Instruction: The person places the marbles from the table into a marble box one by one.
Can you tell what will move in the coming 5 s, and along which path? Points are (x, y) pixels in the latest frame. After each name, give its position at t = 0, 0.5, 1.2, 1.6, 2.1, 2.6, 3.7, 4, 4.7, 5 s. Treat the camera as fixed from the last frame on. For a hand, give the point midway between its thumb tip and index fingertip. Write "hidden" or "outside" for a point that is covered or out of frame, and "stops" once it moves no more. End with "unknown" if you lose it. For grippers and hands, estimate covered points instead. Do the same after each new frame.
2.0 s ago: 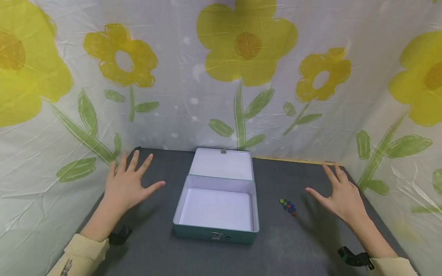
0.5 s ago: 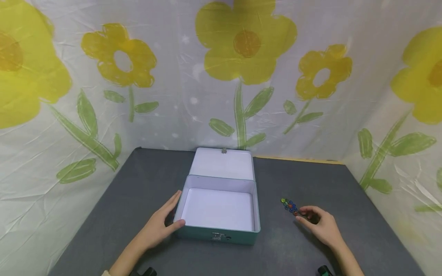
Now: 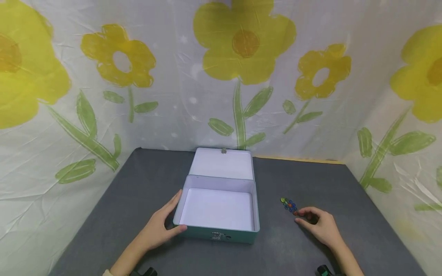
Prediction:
red marble: (295, 214) (294, 215) (293, 214) (294, 212) (297, 207) (297, 199) (269, 183) (260, 180) (237, 175) (230, 175)
right hand: (291, 216) (289, 216) (288, 213) (289, 213) (293, 207) (293, 199) (265, 185) (256, 182) (234, 175) (227, 176)

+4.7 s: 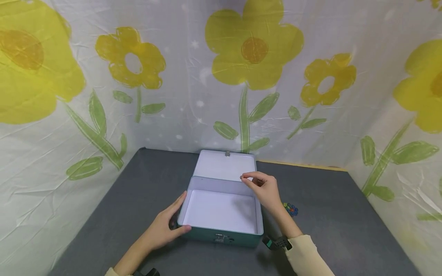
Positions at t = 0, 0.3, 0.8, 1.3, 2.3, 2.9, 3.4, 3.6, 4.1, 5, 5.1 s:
red marble: (242, 177) (234, 177) (226, 187) (219, 196) (218, 203) stops
right hand: (239, 178) (231, 178) (222, 189) (215, 196) (224, 190) (253, 185) (285, 194) (291, 199) (295, 206) (293, 212) (292, 212)

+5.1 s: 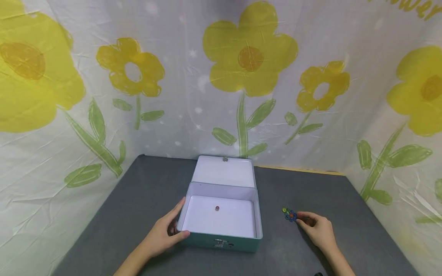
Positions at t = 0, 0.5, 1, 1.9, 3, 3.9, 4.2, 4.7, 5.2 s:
blue marble: (295, 219) (294, 218) (294, 214) (288, 197) (250, 187) (233, 188) (227, 189) (217, 197) (216, 204)
right hand: (292, 217) (290, 217) (291, 214) (285, 197) (248, 188) (230, 188) (224, 190) (215, 197) (213, 205)

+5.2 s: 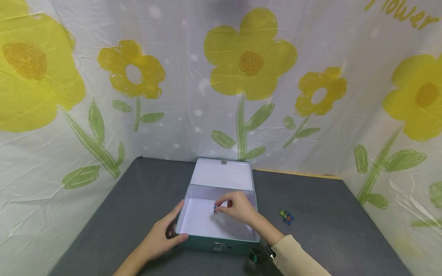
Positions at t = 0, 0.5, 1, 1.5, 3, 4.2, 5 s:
blue marble: (215, 206) (192, 198) stops
right hand: (212, 207) (214, 203) (220, 201) (233, 196) (274, 205) (281, 220) (282, 221)

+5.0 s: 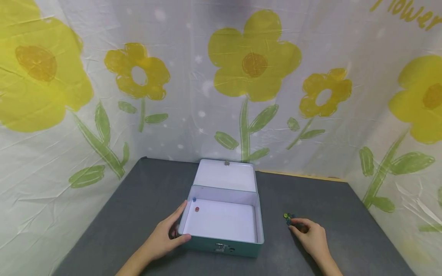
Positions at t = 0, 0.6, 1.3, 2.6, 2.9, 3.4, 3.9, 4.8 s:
blue marble: hidden (294, 226) (293, 225) (296, 214) (293, 210) (281, 201) (270, 197) (245, 190)
right hand: (285, 223) (290, 225) (289, 224) (292, 214) (289, 211) (276, 202) (266, 198) (242, 191)

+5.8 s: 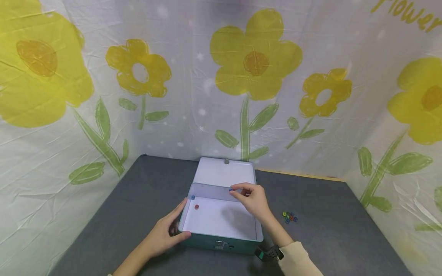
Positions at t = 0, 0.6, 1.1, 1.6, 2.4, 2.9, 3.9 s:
blue marble: (231, 189) (224, 191) (223, 199) (221, 209) stops
right hand: (227, 190) (220, 192) (218, 199) (219, 200) (231, 193) (248, 198) (281, 211)

